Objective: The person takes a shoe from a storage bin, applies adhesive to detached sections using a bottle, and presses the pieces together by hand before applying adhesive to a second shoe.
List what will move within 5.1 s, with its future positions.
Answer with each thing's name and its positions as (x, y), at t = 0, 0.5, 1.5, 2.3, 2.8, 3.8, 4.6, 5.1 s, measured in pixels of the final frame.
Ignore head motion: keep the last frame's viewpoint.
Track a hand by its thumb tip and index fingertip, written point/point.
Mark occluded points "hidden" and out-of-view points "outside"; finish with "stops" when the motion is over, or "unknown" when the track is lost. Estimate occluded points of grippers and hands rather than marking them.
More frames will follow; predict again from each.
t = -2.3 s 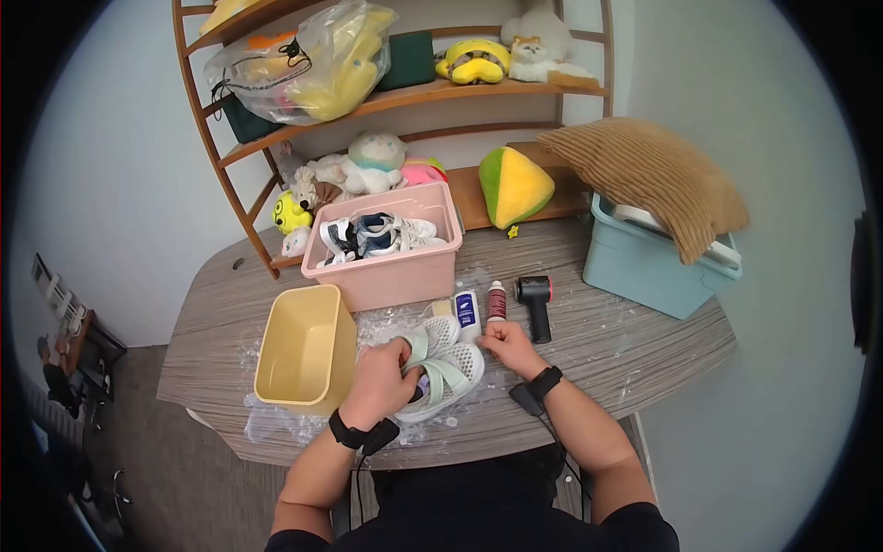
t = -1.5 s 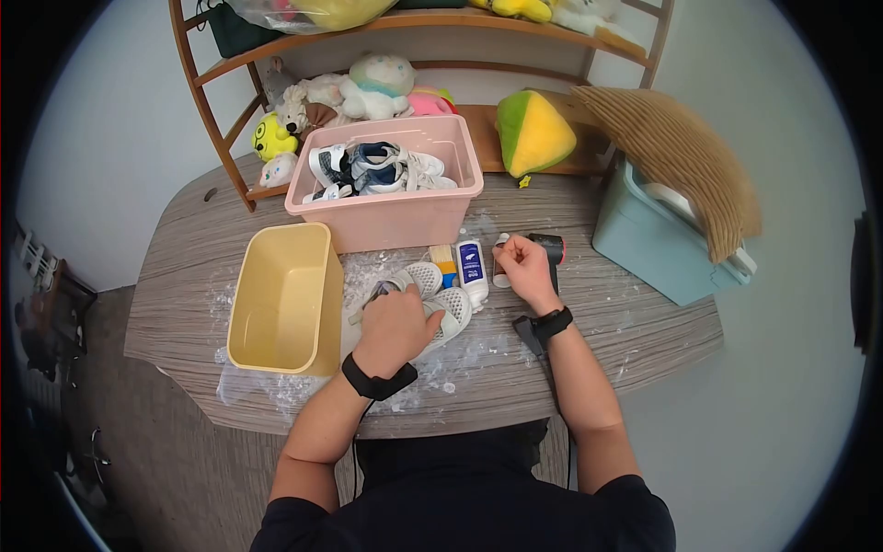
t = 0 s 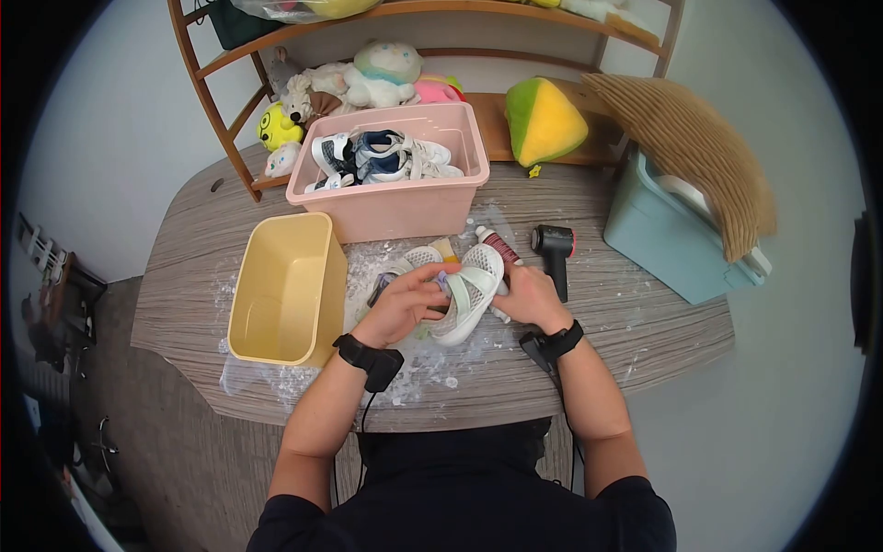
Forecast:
white mesh shoe with mint straps: (468, 291) (466, 296) (465, 291) (468, 296) (471, 294) (465, 281) (476, 314) (466, 332)
white adhesive bottle with blue label: (499, 304) (521, 277) (525, 283) (521, 282) (522, 287) (526, 290) (547, 263) (512, 276)
left hand: (440, 296)/(456, 268) (436, 307)/(455, 268) (443, 312)/(459, 267) (446, 320)/(461, 271) (458, 336)/(464, 276) (471, 352)/(485, 299) (456, 323)/(440, 332) (444, 329)/(444, 307)
right hand: (488, 295)/(503, 276) (492, 292)/(502, 271) (496, 299)/(504, 284) (493, 295)/(501, 277) (495, 288)/(508, 273) (499, 290)/(511, 274) (529, 271)/(534, 253) (489, 303)/(493, 279)

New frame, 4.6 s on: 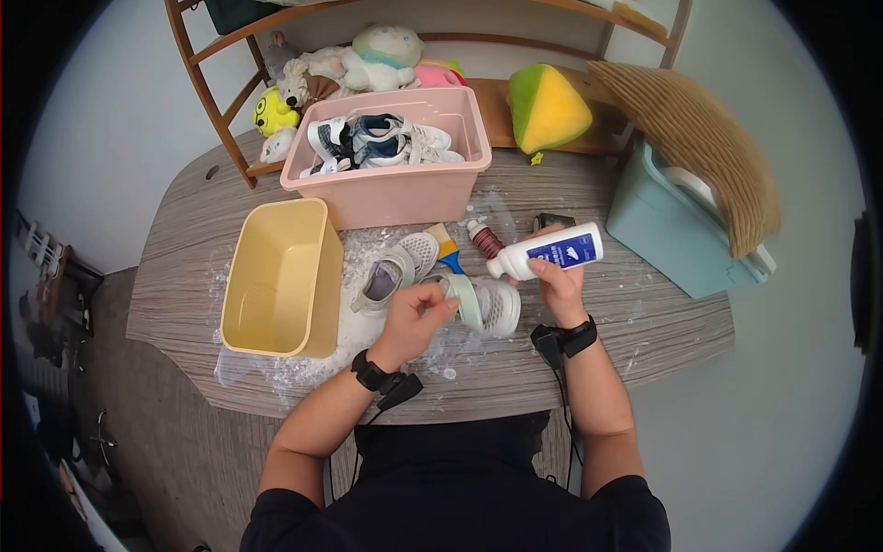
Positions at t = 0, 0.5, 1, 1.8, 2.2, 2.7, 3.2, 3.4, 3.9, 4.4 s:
white mesh shoe with mint straps: (476, 304) (465, 323) (465, 326) (465, 326) (465, 326) (463, 324) (464, 321) (464, 322) (473, 281) (469, 267)
white adhesive bottle with blue label: (550, 253) (514, 266) (515, 279) (503, 279) (522, 281) (513, 280) (515, 278) (512, 280) (538, 253) (531, 251)
left hand: (455, 314)/(439, 323) (442, 319)/(443, 296) (441, 321)/(445, 301) (440, 320)/(445, 299) (440, 321)/(445, 301) (441, 316)/(444, 298) (439, 318)/(442, 298) (438, 318)/(442, 299) (428, 291)/(439, 264) (454, 300)/(445, 253)
right hand: (532, 261)/(538, 243) (490, 293)/(494, 269) (487, 299)/(494, 272) (480, 285)/(487, 266) (498, 308)/(497, 281) (490, 310)/(493, 286) (494, 303)/(496, 280) (493, 314)/(493, 292) (508, 257)/(521, 241) (503, 256)/(516, 242)

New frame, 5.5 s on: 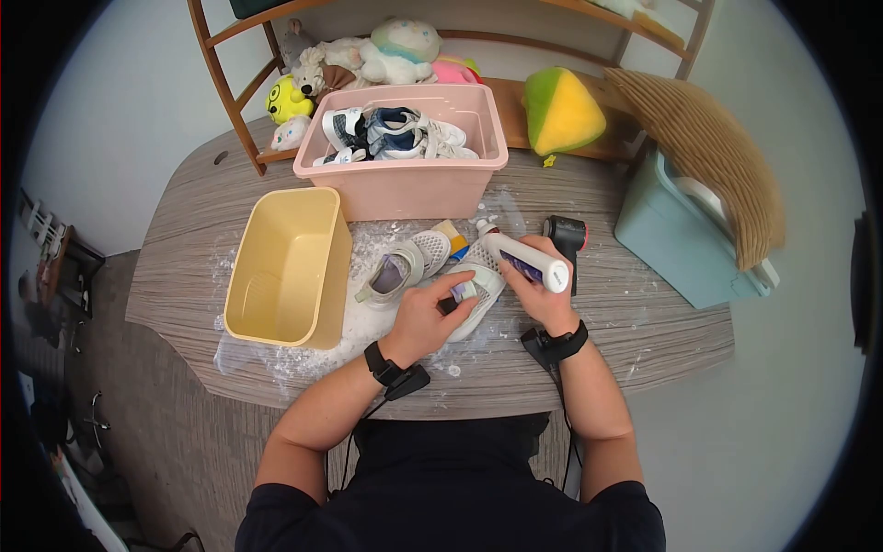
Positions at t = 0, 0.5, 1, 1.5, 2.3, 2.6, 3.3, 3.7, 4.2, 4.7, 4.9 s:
white adhesive bottle with blue label: (528, 262) (523, 275) (505, 303) (493, 314) (510, 291) (508, 289) (518, 277) (520, 279) (535, 264) (519, 277) (503, 305)
left hand: (472, 302)/(472, 274) (456, 288)/(454, 266) (453, 280)/(452, 261) (452, 279)/(450, 261) (452, 281)/(451, 264) (455, 285)/(454, 263) (462, 295)/(453, 271) (462, 294)/(454, 272) (459, 292)/(450, 271) (451, 278)/(439, 263) (451, 278)/(439, 264)
right hand: (499, 266)/(510, 247) (500, 275)/(510, 258) (484, 321)/(488, 305) (474, 333)/(474, 314) (481, 302)/(486, 287) (482, 293)/(492, 273) (496, 277)/(506, 260) (501, 282)/(506, 266) (508, 269)/(516, 254) (492, 290)/(497, 276) (481, 324)/(483, 308)

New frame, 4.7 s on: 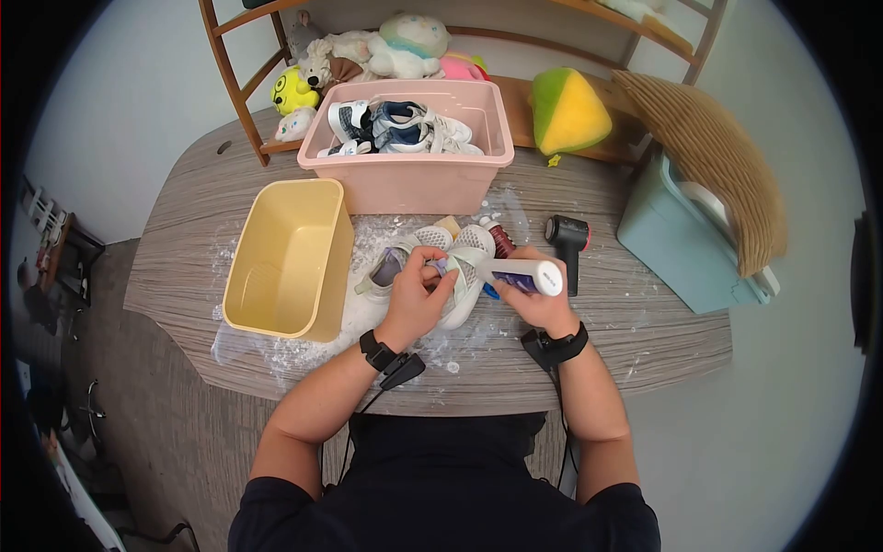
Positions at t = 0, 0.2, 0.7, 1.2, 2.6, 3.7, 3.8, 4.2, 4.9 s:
white mesh shoe with mint straps: (465, 276) (467, 271) (466, 271) (464, 273) (479, 318) (451, 303) (450, 291) (469, 242) (469, 245)
white adhesive bottle with blue label: (521, 275) (504, 303) (502, 299) (515, 282) (537, 270) (536, 250) (534, 250) (537, 265) (505, 290)
left hand: (453, 274)/(441, 258) (453, 274)/(441, 259) (454, 274)/(442, 258) (453, 274)/(443, 259) (465, 313)/(448, 313) (418, 298)/(412, 286) (416, 287)/(419, 279) (422, 262)/(446, 226) (420, 265)/(448, 229)
right hand: (494, 287)/(499, 273) (482, 320)/(485, 305) (481, 326)/(482, 304) (489, 296)/(494, 279) (515, 294)/(520, 266) (514, 261)/(520, 258) (513, 263)/(520, 259) (514, 279)/(520, 262) (484, 304)/(488, 287)

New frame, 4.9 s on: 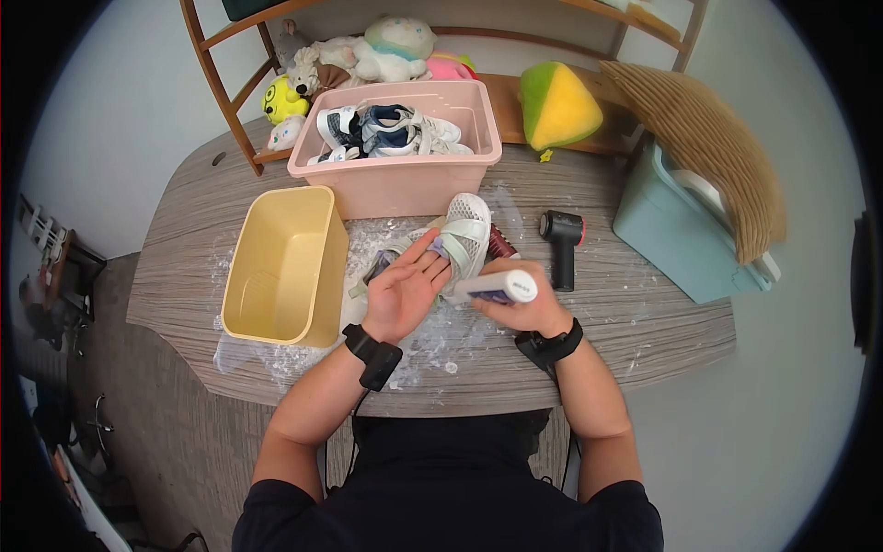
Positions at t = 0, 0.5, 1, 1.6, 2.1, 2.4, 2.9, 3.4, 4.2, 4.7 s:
white mesh shoe with mint straps: (462, 244) (466, 247) (457, 248) (483, 292) (490, 323) (483, 332) stops
white mesh shoe with mint straps: (382, 266) (382, 266) (382, 266) (382, 266) (382, 266) (382, 266) (413, 257) (456, 234) (442, 229) (440, 237)
white adhesive bottle with blue label: (498, 288) (526, 258) (532, 252) (537, 246) (534, 246) (535, 247) (490, 222) (510, 202) (464, 264) (480, 234)
left hand: (412, 267)/(439, 230) (437, 281)/(450, 235) (453, 296)/(447, 261) (467, 326)/(472, 304) (466, 340)/(476, 326) (422, 267)/(422, 267) (408, 287)/(388, 281) (431, 259)/(424, 261) (422, 259)/(426, 253) (425, 263)/(424, 262)
right hand: (478, 303)/(481, 286) (501, 261)/(510, 248) (505, 254)/(517, 242) (514, 243)/(525, 237) (509, 246)/(521, 241) (510, 249)/(520, 243) (477, 245)/(482, 228) (489, 224)/(492, 196) (449, 280)/(461, 258) (460, 249)/(472, 230)

